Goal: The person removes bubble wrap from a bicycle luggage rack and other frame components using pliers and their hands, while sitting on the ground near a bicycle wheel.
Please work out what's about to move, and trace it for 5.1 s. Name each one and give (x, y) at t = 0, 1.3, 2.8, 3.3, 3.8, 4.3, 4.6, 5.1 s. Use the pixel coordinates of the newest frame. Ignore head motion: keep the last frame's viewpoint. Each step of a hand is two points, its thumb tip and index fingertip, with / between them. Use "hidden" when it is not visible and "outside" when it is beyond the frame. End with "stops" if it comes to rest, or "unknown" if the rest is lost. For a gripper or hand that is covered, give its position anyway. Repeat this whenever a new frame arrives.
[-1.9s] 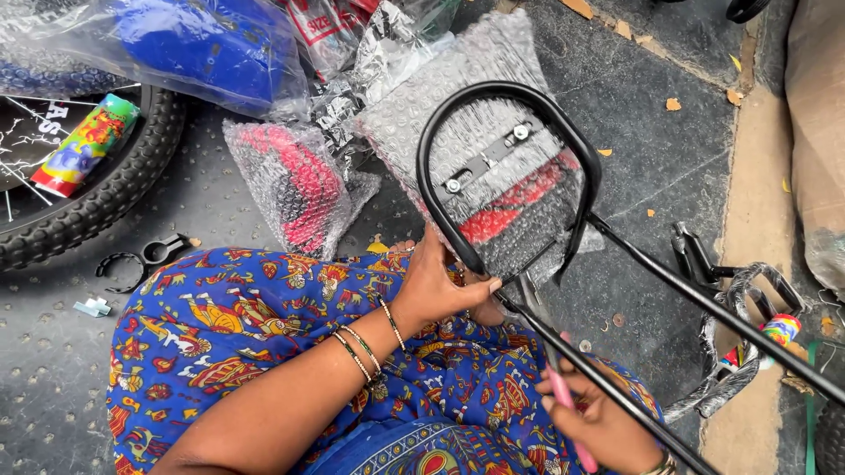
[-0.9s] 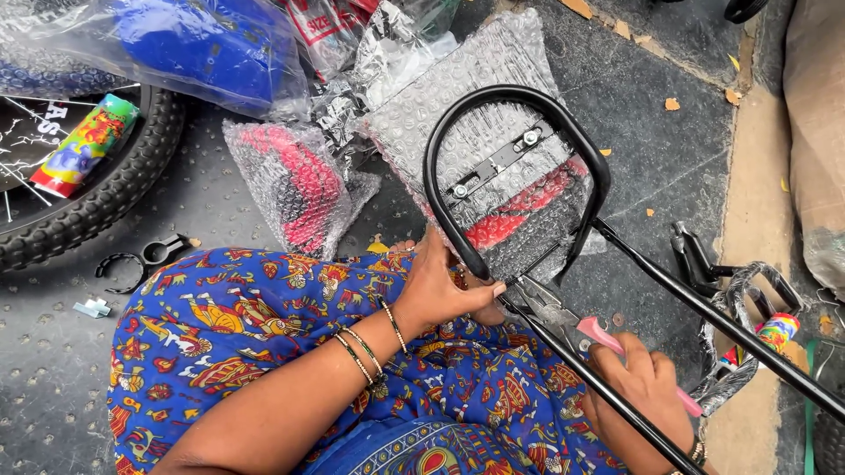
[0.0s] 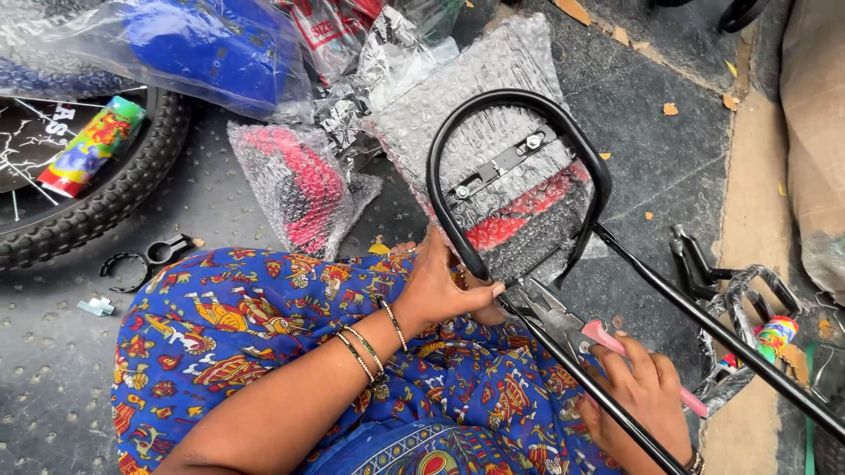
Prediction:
pink-handled pliers: (576, 339) (558, 351) (577, 329) (574, 329) (557, 336) (582, 354) (571, 355) (560, 345)
right hand: (589, 398)/(590, 367) (557, 413)/(554, 390) (602, 395)/(598, 361) (601, 380)/(600, 349) (570, 396)/(571, 366) (590, 431)/(580, 406) (577, 422)/(568, 391) (573, 416)/(578, 369)

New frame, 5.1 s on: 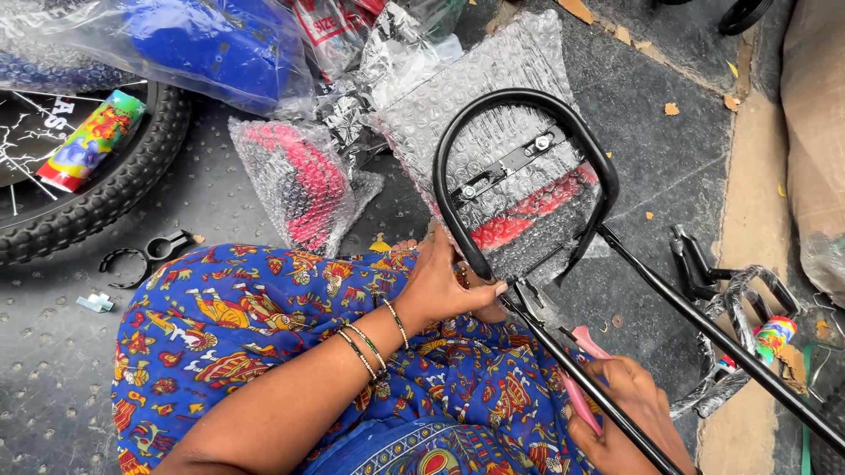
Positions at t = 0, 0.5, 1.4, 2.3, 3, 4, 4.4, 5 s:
black metal bicycle rack with bubble-wrapped seat: (533, 212) (534, 214) (526, 209) (517, 199) (505, 183) (503, 185) (513, 190) (519, 196)
pink-handled pliers: (560, 343) (561, 342) (541, 350) (603, 305) (609, 302) (577, 314) (611, 302) (589, 320)
left hand: (500, 289)/(465, 219) (500, 289)/(467, 224) (491, 282)/(465, 208) (489, 276)/(449, 186) (480, 258)/(446, 172) (482, 261)/(445, 175) (484, 263)/(448, 184) (482, 269)/(449, 185)
right hand: (573, 414)/(578, 367) (574, 419)/(573, 377) (591, 392)/(547, 364) (602, 373)/(609, 347) (611, 373)/(618, 344) (575, 389)/(578, 357) (610, 377)/(615, 342) (615, 353)/(589, 337)

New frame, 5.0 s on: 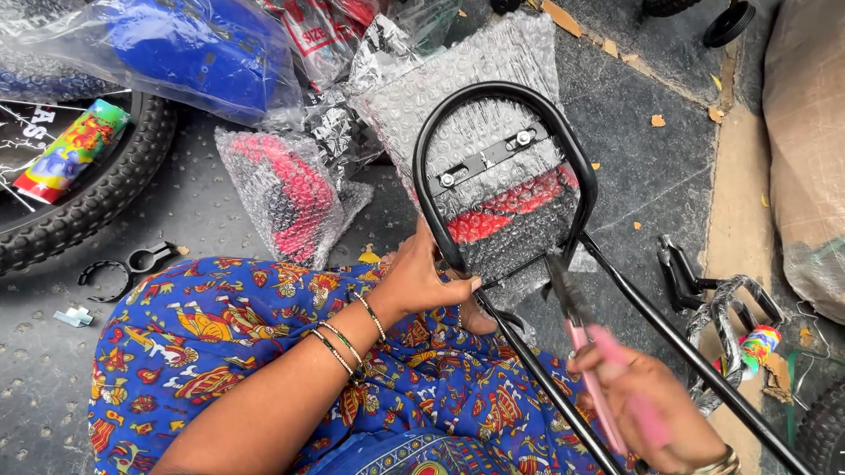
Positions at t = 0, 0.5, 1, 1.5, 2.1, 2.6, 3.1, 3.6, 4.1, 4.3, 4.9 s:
pink-handled pliers: (581, 330) (590, 339) (598, 319) (574, 318) (596, 321) (579, 335) (581, 342) (599, 317) (577, 327) (577, 318) (597, 314)
right hand: (607, 363)/(581, 347) (589, 412)/(592, 380) (609, 392)/(617, 365) (582, 390)/(564, 368) (597, 393)/(609, 366) (573, 396)/(562, 374) (570, 420)/(573, 384) (610, 388)/(617, 357) (615, 366)/(585, 337) (595, 386)/(576, 370) (606, 386)/(608, 355)

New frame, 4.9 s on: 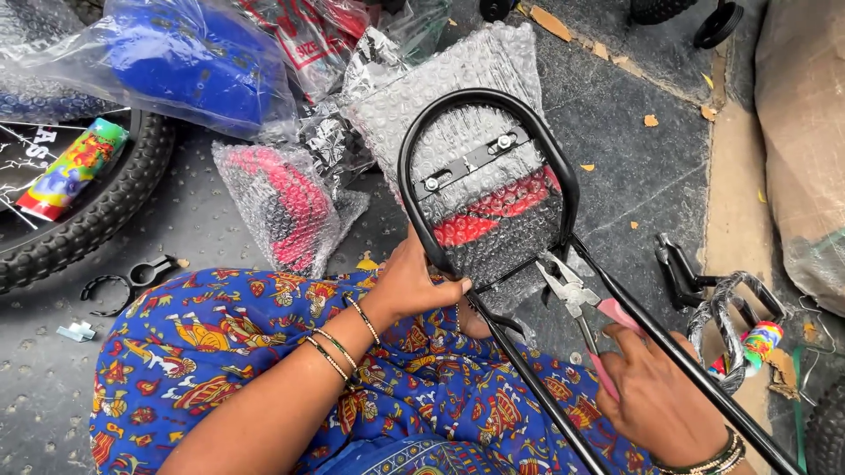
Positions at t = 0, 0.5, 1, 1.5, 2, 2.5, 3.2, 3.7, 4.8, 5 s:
black metal bicycle rack with bubble-wrapped seat: (495, 212) (505, 216) (496, 214) (502, 217) (511, 220) (496, 215) (497, 212) (507, 221) (506, 217) (507, 205)
pink-handled pliers: (591, 317) (574, 329) (579, 340) (596, 319) (593, 324) (561, 361) (595, 336) (595, 325) (588, 342) (572, 353)
right hand: (603, 389)/(604, 358) (574, 393)/(576, 370) (568, 428)/(572, 383) (613, 383)/(613, 359) (595, 390)/(600, 369) (580, 427)/(555, 398) (590, 395)/(596, 371) (597, 392)/(601, 356) (592, 405)/(582, 388) (578, 422)/(577, 396)

